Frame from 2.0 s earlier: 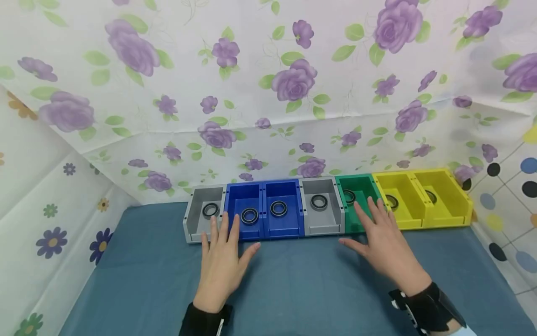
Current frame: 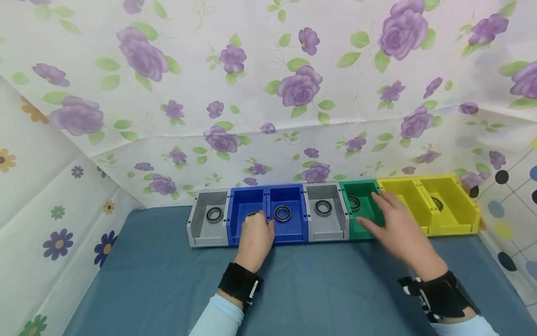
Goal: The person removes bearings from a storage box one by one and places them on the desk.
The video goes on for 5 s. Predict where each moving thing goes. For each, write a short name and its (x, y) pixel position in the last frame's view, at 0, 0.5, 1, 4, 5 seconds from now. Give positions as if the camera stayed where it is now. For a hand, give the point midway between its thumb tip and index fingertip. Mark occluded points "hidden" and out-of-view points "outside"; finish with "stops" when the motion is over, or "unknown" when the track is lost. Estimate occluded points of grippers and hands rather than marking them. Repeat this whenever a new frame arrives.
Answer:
black and silver ring bearing: (436, 203) hidden hidden (445, 210) (420, 219)
right hand: (360, 204) (404, 186) (418, 188) (427, 211) (407, 218)

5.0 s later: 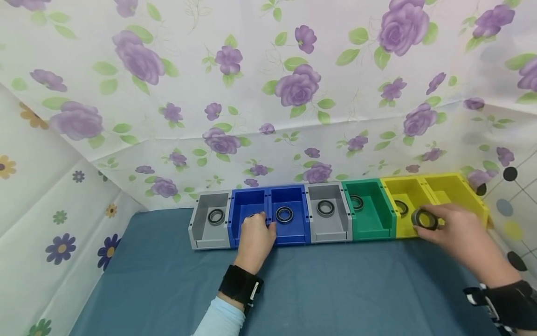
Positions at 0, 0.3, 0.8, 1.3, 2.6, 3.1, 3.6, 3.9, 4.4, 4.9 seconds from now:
black and silver ring bearing: (425, 219) (414, 235) (394, 251) (386, 253) stops
right hand: (411, 218) (398, 234) (379, 250) (372, 251) (395, 207) (394, 203) (389, 205) (389, 204) (391, 208) (393, 212)

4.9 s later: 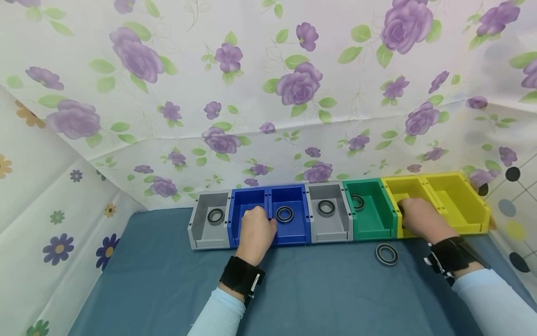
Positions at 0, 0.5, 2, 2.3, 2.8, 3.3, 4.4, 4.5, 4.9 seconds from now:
black and silver ring bearing: (403, 210) (404, 208) (388, 207) (379, 217) (369, 233) (362, 248) (360, 257) stops
right hand: (394, 212) (396, 211) (374, 205) (365, 214) (353, 232) (349, 245) (347, 255) stops

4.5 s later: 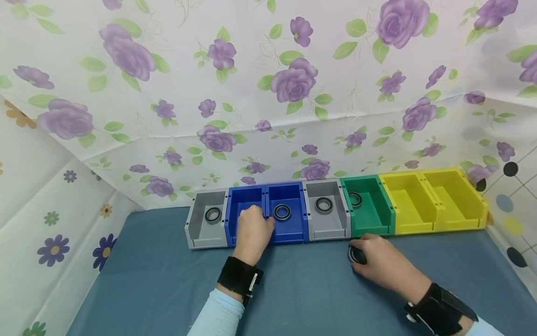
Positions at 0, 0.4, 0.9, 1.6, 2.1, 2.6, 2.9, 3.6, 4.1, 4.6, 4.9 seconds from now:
right hand: (345, 252) (346, 252) (346, 224) (347, 194) (347, 195) (346, 196) (345, 198) (348, 206) (350, 214) (348, 199) (347, 195)

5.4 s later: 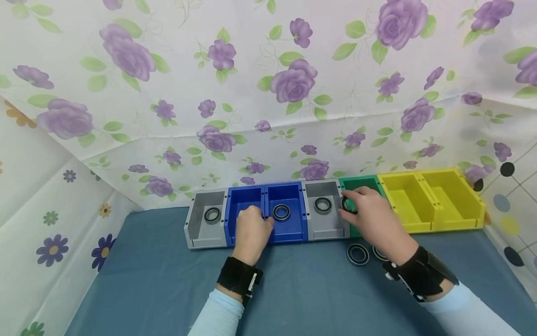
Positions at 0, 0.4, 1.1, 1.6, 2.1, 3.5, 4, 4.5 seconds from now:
black and silver ring bearing: (350, 204) (339, 218) (328, 241) (325, 252) (327, 255) stops
right hand: (335, 203) (325, 216) (317, 238) (315, 250) (316, 254) (308, 211) stops

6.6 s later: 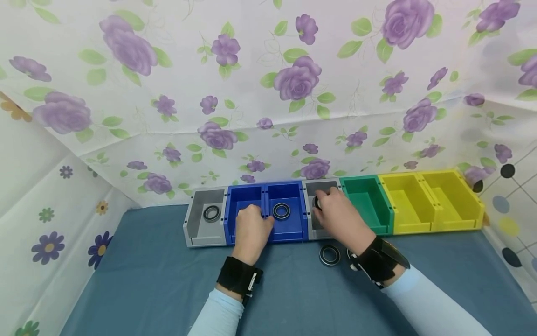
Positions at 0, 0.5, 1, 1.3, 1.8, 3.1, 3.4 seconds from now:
black and silver ring bearing: (321, 203) (312, 208) (303, 223) (297, 237) (293, 251) (294, 255) (296, 257)
right hand: (311, 201) (302, 206) (291, 221) (287, 234) (284, 250) (285, 255) (288, 236)

